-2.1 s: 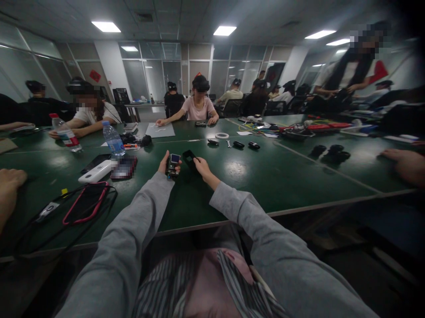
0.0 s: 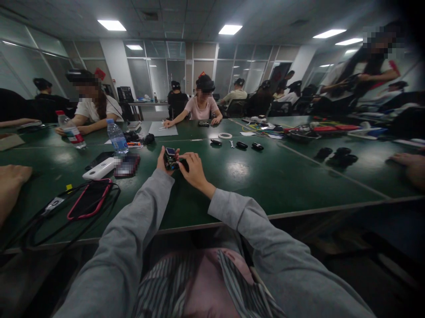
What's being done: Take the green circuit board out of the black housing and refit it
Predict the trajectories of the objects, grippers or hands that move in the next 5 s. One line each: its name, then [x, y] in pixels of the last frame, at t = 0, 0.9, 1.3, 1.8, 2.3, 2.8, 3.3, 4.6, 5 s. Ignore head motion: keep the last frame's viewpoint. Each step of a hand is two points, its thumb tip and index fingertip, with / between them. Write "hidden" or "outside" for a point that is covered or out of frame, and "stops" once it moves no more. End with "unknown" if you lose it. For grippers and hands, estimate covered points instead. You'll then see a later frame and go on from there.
green circuit board: [171, 159] [177, 150] [179, 149] [183, 154] [195, 147] [186, 154] [217, 154] [216, 155] [184, 164]
black housing: [185, 165] [185, 165] [185, 165] [185, 165] [185, 165] [185, 165] [214, 163] [215, 160] [184, 169]
left hand: [164, 146]/[173, 149] [172, 149]/[174, 147] [175, 149]/[174, 148] [177, 151]/[177, 149] [175, 147]/[177, 145] [175, 153]/[174, 152] [175, 155]/[174, 153] [178, 158]/[178, 157] [179, 161]/[177, 158]
right hand: [181, 164]/[179, 157] [188, 153]/[184, 149] [191, 154]/[188, 152] [182, 159]/[185, 152] [190, 151]/[196, 145] [186, 162]/[191, 146] [217, 160]/[221, 148] [217, 161]/[219, 152] [186, 173]/[187, 160]

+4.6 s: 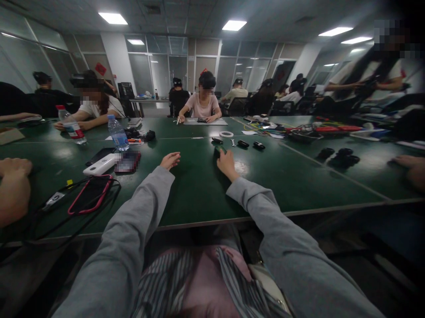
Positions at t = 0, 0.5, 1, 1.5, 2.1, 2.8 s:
green circuit board: [218, 153] [186, 161] [185, 155] [182, 157] [179, 160] [176, 157]
black housing: [217, 157] [186, 165] [185, 156] [182, 160] [194, 149] [194, 155]
left hand: [180, 155]/[179, 154] [181, 158]/[179, 154] [178, 149]/[184, 154] [174, 149]/[180, 154] [177, 149]/[177, 151] [171, 148]/[177, 149]
right hand: [219, 159]/[221, 150] [188, 170]/[189, 157] [194, 163]/[187, 154] [186, 164]/[185, 153] [198, 154]/[199, 147] [206, 152]/[202, 156]

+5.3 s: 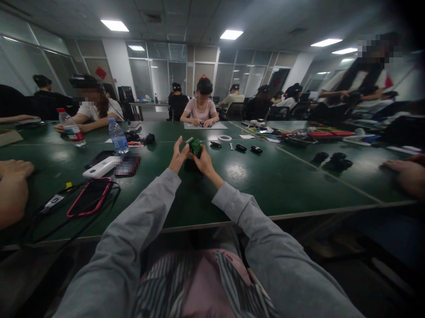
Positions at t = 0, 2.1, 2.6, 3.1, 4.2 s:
green circuit board: [195, 147] hidden hidden hidden [185, 166]
black housing: [192, 164] hidden hidden hidden [184, 170]
left hand: [184, 143]/[181, 135] [169, 157]/[168, 155] [170, 158]/[169, 155] [171, 158]/[170, 156] [181, 157]/[181, 159]

